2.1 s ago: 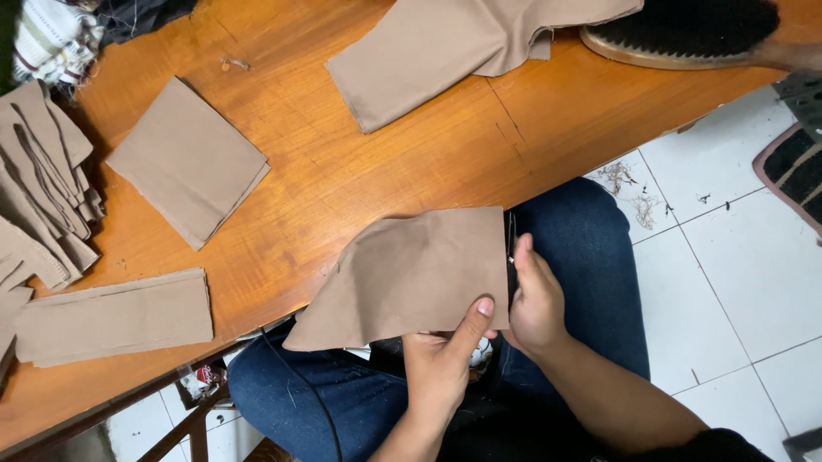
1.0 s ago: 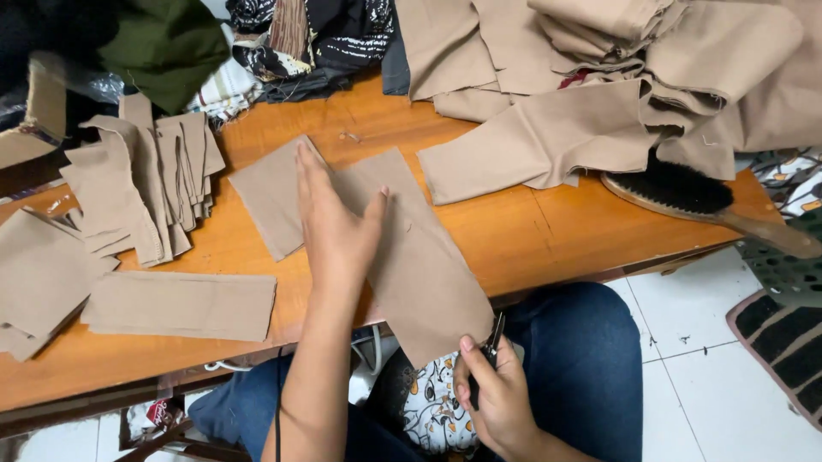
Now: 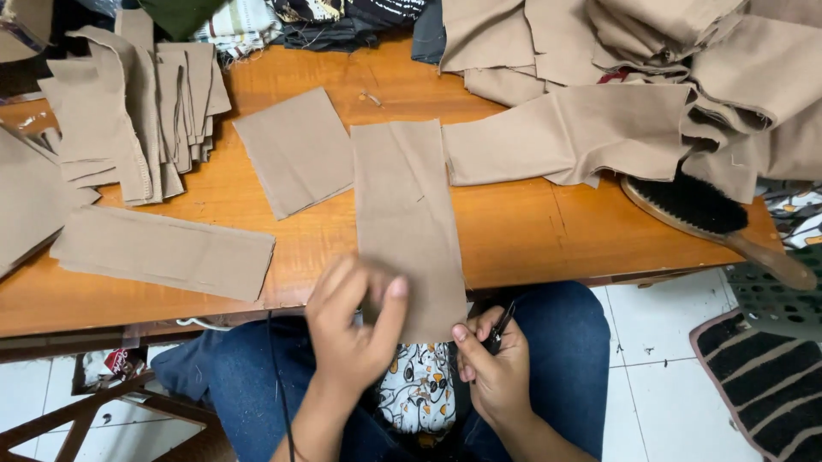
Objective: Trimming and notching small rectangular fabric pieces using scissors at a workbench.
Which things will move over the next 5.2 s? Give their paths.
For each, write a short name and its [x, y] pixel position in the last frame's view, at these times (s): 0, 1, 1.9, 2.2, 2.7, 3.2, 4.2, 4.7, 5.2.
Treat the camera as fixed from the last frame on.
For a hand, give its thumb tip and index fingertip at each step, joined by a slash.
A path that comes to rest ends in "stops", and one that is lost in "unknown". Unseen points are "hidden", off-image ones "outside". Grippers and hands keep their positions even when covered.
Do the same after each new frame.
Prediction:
tan rectangular fabric piece: [410, 228] [412, 244] [422, 250] [422, 251] [421, 254] stops
black thread snips: [496, 336] [499, 356] [483, 389] [484, 388] [483, 388] [483, 389] [485, 381] stops
left hand: [396, 276]/[374, 312] [446, 333]/[443, 334] [474, 344]/[468, 361] [474, 345]/[468, 373] [473, 346]/[465, 372] [474, 347]/[466, 381] [476, 356]/[475, 370] [478, 356]/[477, 374] [467, 353]/[463, 355]
right hand: [458, 328]/[482, 340] [510, 343]/[489, 363] [490, 369]/[472, 400] [491, 366]/[476, 399] [489, 365]/[475, 402] [488, 364]/[475, 402] [492, 357]/[474, 398] stops

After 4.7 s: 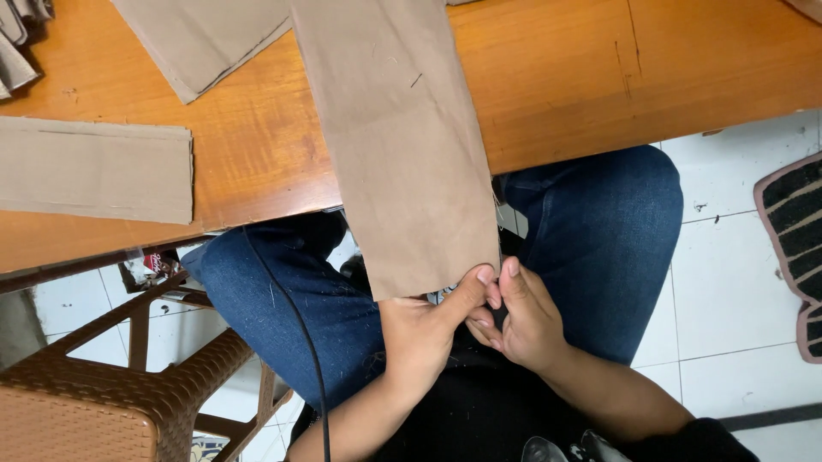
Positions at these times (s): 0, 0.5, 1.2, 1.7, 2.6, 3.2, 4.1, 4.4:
left hand: [489, 268]/[488, 289] [475, 263]/[472, 261] [481, 265]/[485, 293] [481, 268]/[485, 289] [483, 273]/[488, 287] [485, 275]/[488, 290] [485, 276]/[486, 286] [485, 279]/[485, 278]

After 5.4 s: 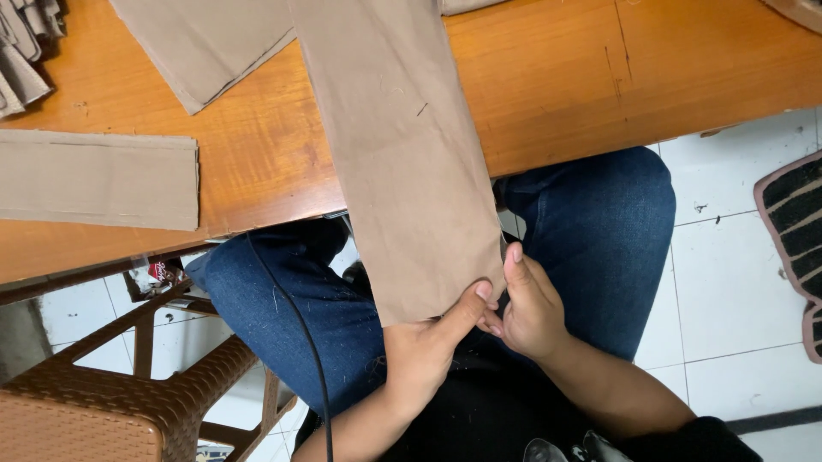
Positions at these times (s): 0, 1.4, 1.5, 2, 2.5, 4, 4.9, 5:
tan rectangular fabric piece: [406, 159] [389, 142] [389, 142] [389, 151] [389, 144] [380, 195] [341, 179] [340, 178]
black thread snips: [505, 277] [541, 254] [537, 256] [503, 282] [543, 207] outside [502, 236] [512, 229]
left hand: [486, 287]/[488, 302] [441, 256]/[451, 282] [438, 259]/[452, 281] [450, 283]/[429, 251] [434, 269]/[414, 202] [376, 250]/[385, 211] [387, 253]/[372, 194] [385, 252]/[368, 191]
right hand: [513, 249]/[495, 307] [525, 244]/[510, 268] [532, 244]/[506, 278] [476, 285]/[472, 294] [500, 198]/[497, 207] [804, 114]/[807, 119] [459, 254]/[456, 247] [469, 242]/[467, 236]

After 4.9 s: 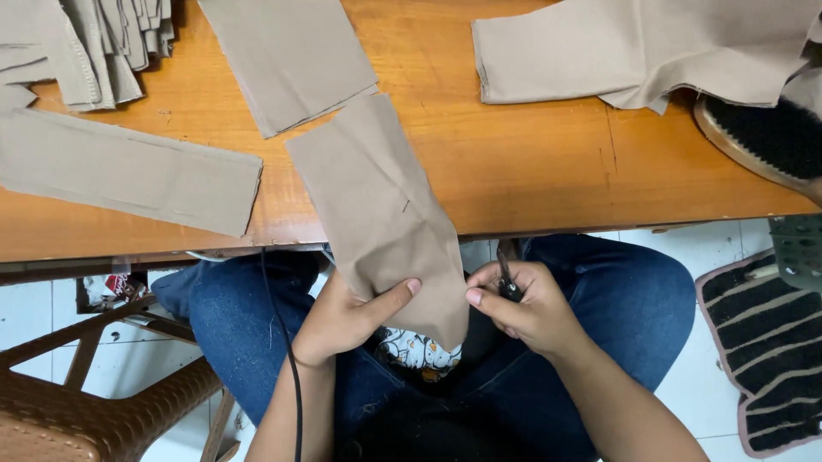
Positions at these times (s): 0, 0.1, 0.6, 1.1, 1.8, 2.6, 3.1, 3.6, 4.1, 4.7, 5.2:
tan rectangular fabric piece: [383, 216] [382, 215] [384, 220] [383, 216] [376, 217] [375, 217] [361, 210] [364, 211] stops
black thread snips: [509, 285] [518, 280] [519, 268] [537, 261] [568, 263] [514, 284] [486, 302] stops
left hand: [411, 286]/[408, 232] [410, 284]/[403, 230] [410, 287]/[402, 227] [410, 282]/[403, 221] [409, 280]/[405, 228] [412, 278]/[409, 232] [399, 261]/[397, 230] [417, 276]/[404, 231] [420, 281]/[406, 235] stops
right hand: [469, 297]/[466, 290] [480, 286]/[478, 281] [482, 264]/[480, 259] [503, 257]/[494, 258] [531, 264]/[527, 265] [477, 286]/[471, 283] [487, 280]/[462, 316] [482, 278]/[462, 316] [484, 275]/[464, 308] [481, 274]/[459, 313] [479, 269]/[456, 311]

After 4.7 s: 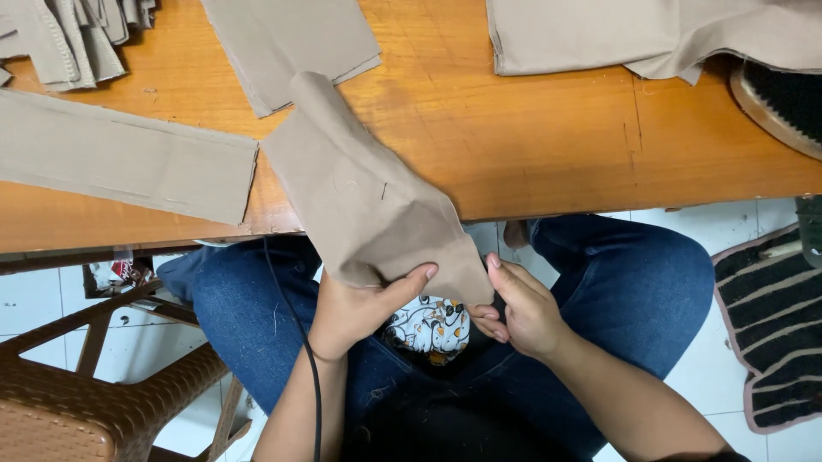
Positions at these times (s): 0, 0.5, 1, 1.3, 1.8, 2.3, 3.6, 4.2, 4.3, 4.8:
tan rectangular fabric piece: [372, 196] [374, 196] [372, 196] [375, 199] [368, 208] [383, 169] [392, 174] [400, 201] [399, 205] [416, 208]
black thread snips: [495, 287] [494, 287] [500, 285] [508, 275] [495, 279] [494, 277] [490, 283] [496, 305] [502, 303] [511, 301]
left hand: [424, 271]/[402, 218] [424, 274]/[404, 219] [431, 273]/[409, 220] [396, 238]/[350, 205] [411, 215]/[397, 176] [431, 188]/[420, 86] [396, 298]/[392, 257] [454, 274]/[451, 256] [458, 274]/[450, 252] [496, 287]/[457, 246]
right hand: [491, 261]/[468, 302] [489, 256]/[466, 300] [501, 254]/[476, 301] [483, 271]/[475, 291] [472, 282]/[485, 300] [465, 276]/[474, 296] [462, 285]/[476, 307] [467, 307]/[480, 326] [478, 309]/[490, 325] [517, 280]/[489, 303]

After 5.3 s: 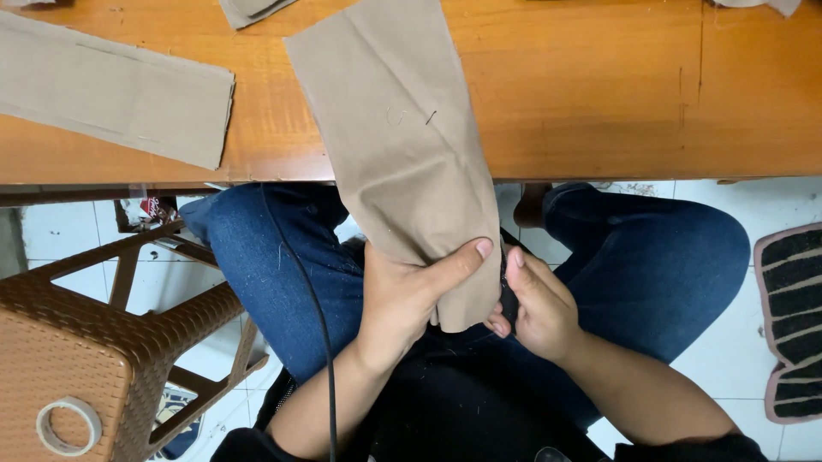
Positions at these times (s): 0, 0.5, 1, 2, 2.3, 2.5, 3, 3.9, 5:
tan rectangular fabric piece: [406, 154] [400, 161] [401, 163] [400, 164] [399, 164] [406, 165] [409, 169] [409, 171] [418, 171]
black thread snips: [507, 282] [505, 280] [502, 277] [501, 277] [502, 277] [507, 280] [507, 279] [505, 283] [520, 259]
left hand: [497, 250]/[454, 202] [493, 247]/[453, 202] [493, 251]/[456, 206] [488, 253]/[460, 213] [490, 251]/[461, 209] [496, 259]/[469, 217] [496, 258]/[466, 221] [493, 260]/[469, 220] [463, 252]/[452, 196]
right hand: [512, 255]/[476, 291] [510, 256]/[473, 304] [512, 255]/[469, 301] [511, 255]/[468, 299] [511, 255]/[473, 300] [516, 251]/[485, 293] [513, 245]/[489, 300] [515, 244]/[484, 303] [487, 259]/[487, 268]

